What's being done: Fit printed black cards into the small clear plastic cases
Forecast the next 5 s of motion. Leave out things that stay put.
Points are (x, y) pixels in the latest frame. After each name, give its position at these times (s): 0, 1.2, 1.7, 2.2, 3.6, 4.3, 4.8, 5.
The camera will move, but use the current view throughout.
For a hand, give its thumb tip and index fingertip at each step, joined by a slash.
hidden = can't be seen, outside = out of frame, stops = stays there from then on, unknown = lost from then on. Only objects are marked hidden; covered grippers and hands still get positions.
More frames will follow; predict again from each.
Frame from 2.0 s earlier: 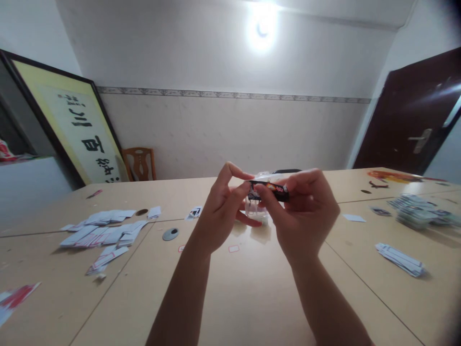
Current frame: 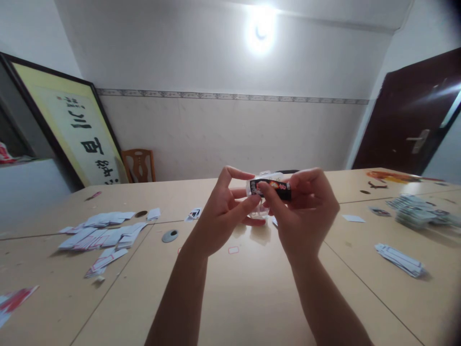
printed black sticker card: (271, 189) (271, 188) (268, 186) (267, 186) (267, 187) (266, 189) (260, 186) (252, 184)
left hand: (265, 196)/(252, 185) (268, 195)/(254, 185) (269, 196)/(252, 183) (265, 191)/(248, 183) (272, 206)/(249, 185) (268, 202)/(245, 186) (265, 198)/(240, 182) (261, 192)/(235, 179)
right hand: (262, 187)/(289, 195) (261, 184)/(289, 192) (268, 179)/(288, 190) (280, 175)/(287, 187) (279, 178)/(287, 188) (284, 174)/(299, 184) (276, 174)/(283, 183) (264, 182)/(275, 181)

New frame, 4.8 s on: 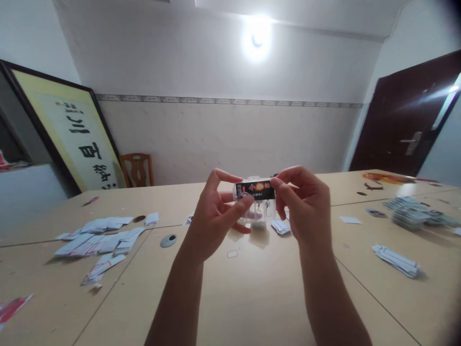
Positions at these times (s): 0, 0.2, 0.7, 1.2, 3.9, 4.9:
clear plastic case with pinkish lures: (256, 201) (248, 200) (244, 200) (241, 186) (350, 246) (350, 246)
printed black sticker card: (256, 190) (247, 188) (243, 188) (238, 177) (347, 241) (347, 241)
printed black sticker card: hidden hidden hidden hidden (207, 216) (218, 206)
white sticker backing with black border: hidden hidden hidden hidden (207, 217) (218, 211)
left hand: (260, 202)/(237, 187) (257, 196)/(232, 183) (244, 200)/(231, 184) (238, 185)/(228, 177) (140, 175)/(132, 180) (212, 207)/(217, 202)
right hand: (272, 179)/(278, 187) (260, 187)/(270, 185) (261, 192)/(268, 180) (235, 202)/(249, 172) (212, 215)/(209, 217) (253, 208)/(254, 197)

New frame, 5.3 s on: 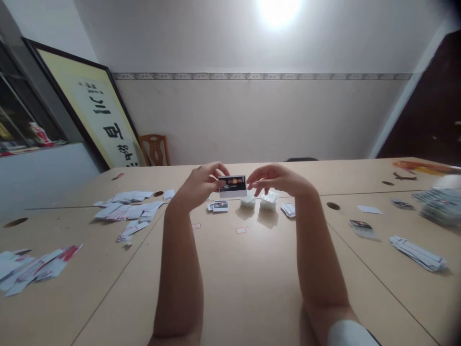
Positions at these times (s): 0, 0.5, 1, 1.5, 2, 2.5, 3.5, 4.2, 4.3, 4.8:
printed black sticker card: (233, 183) (239, 182) (248, 176) (251, 174) stops
white sticker backing with black border: (233, 187) (239, 187) (249, 182) (251, 182) (251, 178) (251, 177) (252, 177) (253, 177) stops
left hand: (225, 184)/(228, 180) (238, 179)/(234, 162) (247, 179)/(253, 181) (250, 179)/(253, 188) (253, 178)/(250, 195) (251, 177)/(254, 191) (249, 179)/(254, 191) (251, 176)/(256, 187) (252, 176)/(257, 187) (250, 176)/(249, 192)
right hand: (252, 187)/(249, 187) (254, 183)/(254, 186) (253, 175)/(255, 178) (252, 177)/(252, 179) (250, 178)/(251, 183) (251, 179)/(252, 183) (253, 180)/(255, 182) (254, 179)/(256, 182) (255, 178)/(257, 182) (252, 181)/(256, 185)

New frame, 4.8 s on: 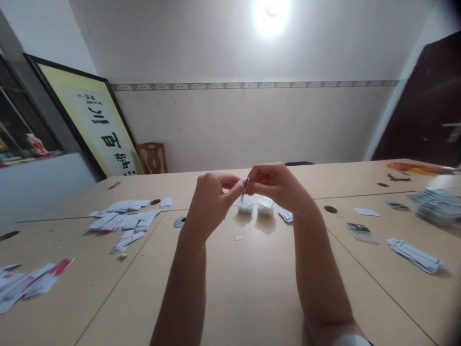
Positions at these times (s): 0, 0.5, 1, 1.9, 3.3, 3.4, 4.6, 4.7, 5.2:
printed black sticker card: (246, 183) (245, 180) (243, 177) (235, 168) (233, 185) (231, 184) (221, 172) stops
white sticker backing with black border: (245, 187) (244, 185) (242, 183) (241, 179) (258, 185) (265, 184) (289, 213) stops
left hand: (244, 182)/(244, 199) (249, 178)/(250, 179) (245, 177)/(243, 183) (234, 173)/(232, 177) (223, 181)/(221, 186) (223, 179)/(222, 183) (217, 170)/(214, 174) stops
right hand: (246, 188)/(250, 191) (246, 184)/(249, 188) (245, 185)/(248, 188) (251, 180)/(252, 183) (272, 183)/(271, 185) (279, 181)/(278, 184) (294, 206)/(297, 210) (295, 206)/(297, 210) (288, 218)/(291, 209)

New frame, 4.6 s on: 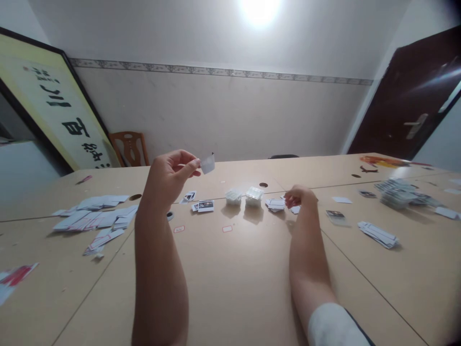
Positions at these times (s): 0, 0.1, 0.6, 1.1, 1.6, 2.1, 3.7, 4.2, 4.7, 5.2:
printed black sticker card: (207, 164) (207, 164) (208, 165) (208, 166) (220, 168) (227, 162) hidden (244, 145) (240, 129) (255, 128)
clear plastic case with yellowish lures: (254, 193) (254, 193) (254, 193) (254, 193) (254, 193) (254, 193) hidden (237, 170) (232, 164) (237, 168)
left hand: (203, 162)/(199, 166) (203, 162)/(199, 167) (204, 162)/(200, 167) (204, 162)/(201, 167) (217, 165)/(213, 171) (232, 166)/(230, 171) (226, 164)/(222, 164) (224, 164)/(219, 161) (232, 168)/(221, 158) (235, 169)/(228, 156)
right hand: (280, 197)/(282, 201) (280, 197)/(283, 202) (274, 209)/(277, 201) (274, 192)/(276, 193) (280, 153)/(277, 157) (225, 163)/(225, 167) unknown

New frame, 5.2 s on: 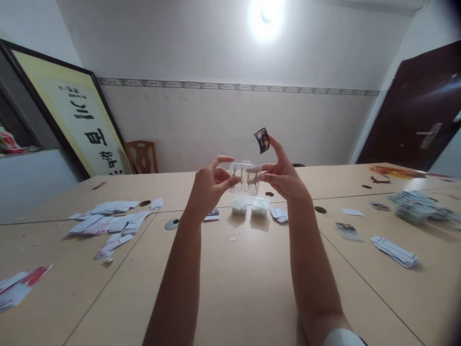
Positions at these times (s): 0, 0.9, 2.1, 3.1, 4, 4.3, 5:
printed black sticker card: (262, 140) (264, 153) (272, 159) (276, 162) (275, 163) (270, 159) (262, 159)
clear plastic case with yellowish lures: (245, 178) (247, 179) (243, 180) (262, 178) (253, 177) (249, 179) (244, 179)
left hand: (244, 178)/(236, 166) (248, 181)/(234, 179) (245, 179)/(232, 168) (259, 187)/(262, 186) (250, 179)/(247, 192) (248, 178)/(250, 188) (218, 165)/(219, 170)
right hand: (256, 176)/(267, 138) (257, 172)/(262, 151) (269, 161)/(272, 152) (275, 159)/(278, 165) (253, 159)/(278, 160) (248, 159)/(273, 156) (252, 159)/(265, 158)

